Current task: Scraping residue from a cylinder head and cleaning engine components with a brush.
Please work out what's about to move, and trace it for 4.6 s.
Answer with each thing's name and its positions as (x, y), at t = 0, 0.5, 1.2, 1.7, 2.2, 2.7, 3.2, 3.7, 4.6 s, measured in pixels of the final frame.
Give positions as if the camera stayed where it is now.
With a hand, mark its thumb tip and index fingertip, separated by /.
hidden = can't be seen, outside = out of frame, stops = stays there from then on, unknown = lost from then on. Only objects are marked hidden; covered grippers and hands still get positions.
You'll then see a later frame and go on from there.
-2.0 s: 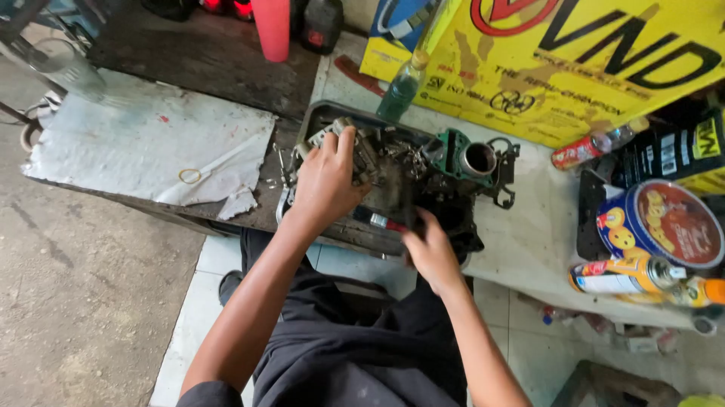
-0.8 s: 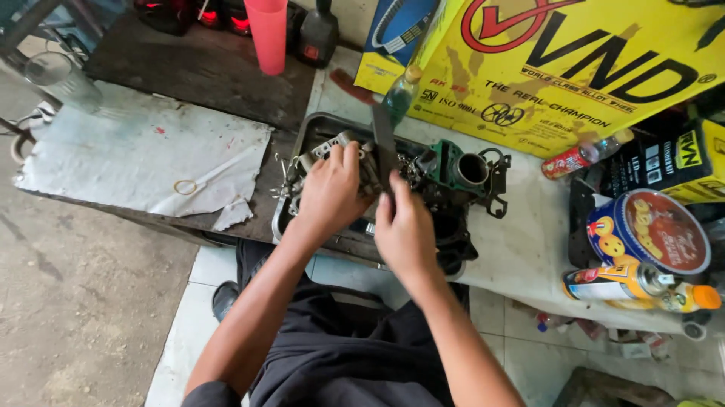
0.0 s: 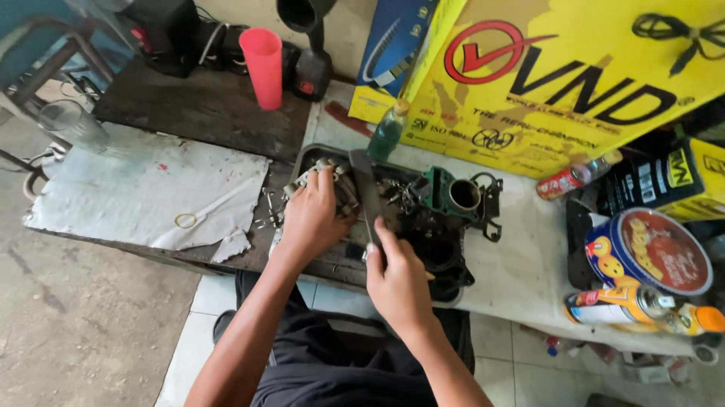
long flat dark file: (367, 201) (371, 196) (365, 178) (371, 208) (372, 178) (394, 197) (360, 169) (363, 185) (355, 170)
right hand: (371, 249)/(375, 220) (376, 241)/(378, 217) (368, 212)/(369, 190) (374, 253)/(377, 225) (374, 219)/(375, 195) (403, 244)/(408, 216) (370, 207)/(371, 185) (367, 221)/(369, 199) (361, 207)/(360, 187)

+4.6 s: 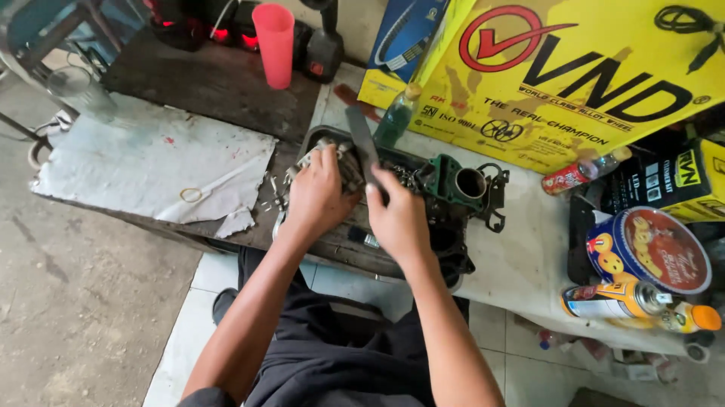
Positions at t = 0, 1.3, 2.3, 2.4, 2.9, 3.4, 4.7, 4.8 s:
grey metal cylinder head: (326, 173) (325, 173) (327, 182) (324, 180) (323, 181) (324, 184) (328, 190) (330, 188)
long flat dark file: (366, 153) (372, 157) (381, 207) (398, 247) (381, 217) (368, 238) stops
left hand: (359, 197)/(332, 151) (359, 196)/(340, 148) (351, 200)/(329, 158) (349, 200)/(326, 158) (352, 211)/(322, 160) (350, 225)/(326, 170) (355, 227)/(339, 173) (355, 228)/(340, 173)
right hand: (370, 191)/(369, 171) (375, 194)/(376, 177) (389, 257)/(391, 230) (416, 295)/(414, 271) (384, 247)/(389, 230) (383, 217)/(383, 203) (381, 177)/(377, 182) (378, 175)/(376, 180)

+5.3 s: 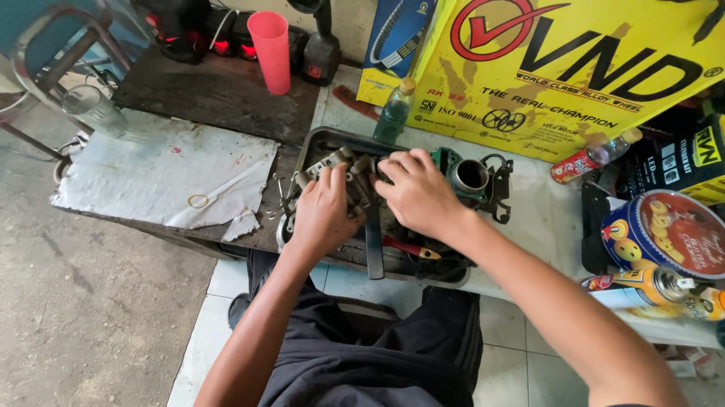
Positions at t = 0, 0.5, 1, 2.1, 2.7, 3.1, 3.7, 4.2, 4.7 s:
grey metal cylinder head: (334, 184) (334, 180) (336, 182) (290, 190) (333, 185) (347, 196) (340, 206) stops
long flat dark file: (374, 233) (374, 233) (374, 233) (379, 218) (419, 229) (440, 220) (379, 187) (363, 201) (366, 219)
left hand: (361, 220)/(344, 166) (357, 214)/(334, 163) (351, 213)/(319, 166) (307, 195)/(271, 169) (347, 212)/(305, 167) (358, 215)/(323, 178) (350, 233)/(319, 189) stops
right hand: (383, 187)/(382, 185) (386, 201)/(366, 183) (371, 186)/(369, 174) (375, 252)/(389, 245) (419, 255)/(410, 241) (438, 271)/(434, 251) (387, 230)/(396, 201) (371, 248)/(373, 216) (377, 261)/(378, 232)

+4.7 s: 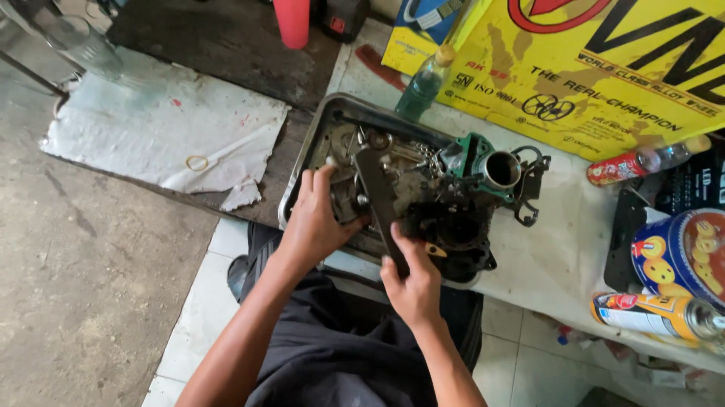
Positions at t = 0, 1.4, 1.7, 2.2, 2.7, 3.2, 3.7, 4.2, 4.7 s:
long flat dark file: (381, 210) (382, 214) (381, 198) (370, 175) (385, 215) (381, 208) (378, 179) (383, 213) (387, 194)
left hand: (366, 224)/(334, 168) (364, 221)/(336, 169) (364, 221)/(338, 166) (363, 221)/(336, 171) (357, 223)/(336, 167) (363, 219)/(335, 165) (366, 222)/(337, 166) (364, 225)/(338, 167) (372, 209)/(337, 163)
right hand: (387, 257)/(391, 226) (384, 260)/(388, 231) (383, 245)/(389, 217) (374, 226)/(378, 197) (387, 270)/(397, 236) (379, 260)/(389, 228) (372, 231)/(384, 204) (384, 259)/(392, 227) (373, 254)/(396, 216)

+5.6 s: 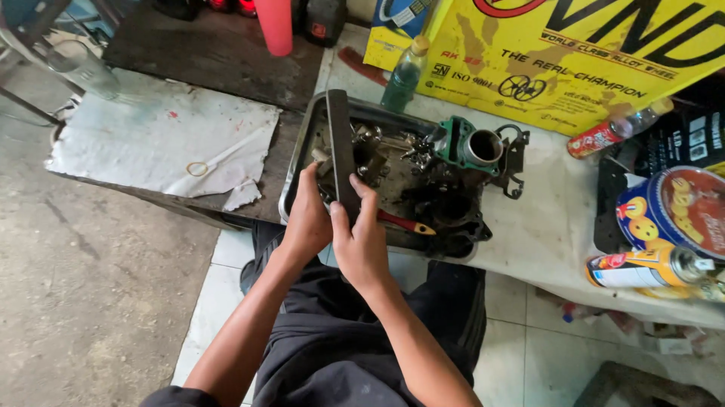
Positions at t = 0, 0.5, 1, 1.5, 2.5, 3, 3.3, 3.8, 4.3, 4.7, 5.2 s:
grey metal cylinder head: (347, 173) (341, 176) (335, 183) (331, 186) (335, 168) (338, 171) (341, 173) stops
long flat dark file: (342, 155) (403, 204) (391, 215) (368, 183) (367, 164) (370, 168) (371, 159) (375, 166) (374, 165) (372, 198) (373, 157)
left hand: (344, 205)/(317, 158) (350, 212)/(308, 150) (340, 141)/(358, 129) (349, 144)/(348, 134) (341, 214)/(323, 147) (346, 208)/(323, 148) (349, 210)/(326, 150) (350, 217)/(331, 155) (338, 203)/(329, 151) (338, 209)/(331, 154) (335, 214)/(328, 150)
right hand: (336, 200)/(354, 170) (397, 260)/(397, 235) (386, 270)/(382, 254) (360, 228)/(368, 205) (359, 198)/(369, 173) (366, 200)/(374, 177) (363, 193)/(376, 168) (371, 200)/(379, 176) (368, 210)/(375, 182) (363, 250)/(375, 219) (361, 191)/(377, 165)

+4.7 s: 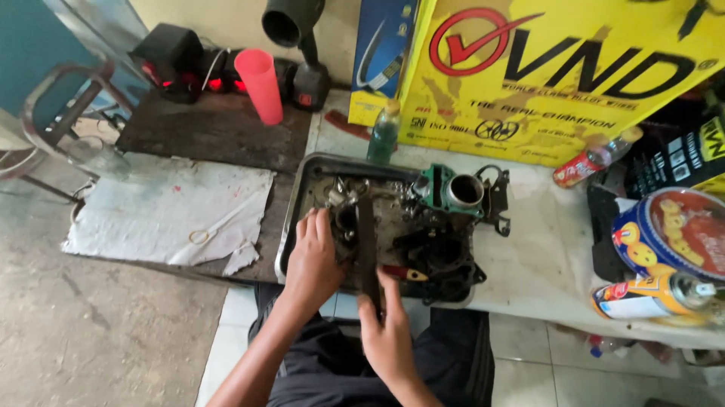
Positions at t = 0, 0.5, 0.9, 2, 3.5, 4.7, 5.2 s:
grey metal cylinder head: (340, 232) (339, 230) (342, 230) (338, 230) (318, 247) stops
long flat dark file: (367, 251) (365, 211) (369, 213) (365, 243) (359, 212) (364, 218) (363, 217)
left hand: (337, 262)/(326, 212) (335, 267)/(324, 208) (337, 260)/(326, 211) (337, 262)/(324, 211) (344, 241)/(311, 207) (310, 231)/(313, 219) (296, 222)/(318, 217)
right hand: (362, 303)/(372, 271) (356, 245)/(370, 218) (359, 265)/(373, 236) (357, 294)/(366, 264) (385, 252)/(371, 218) (386, 258)/(377, 223) (385, 258)/(378, 223)

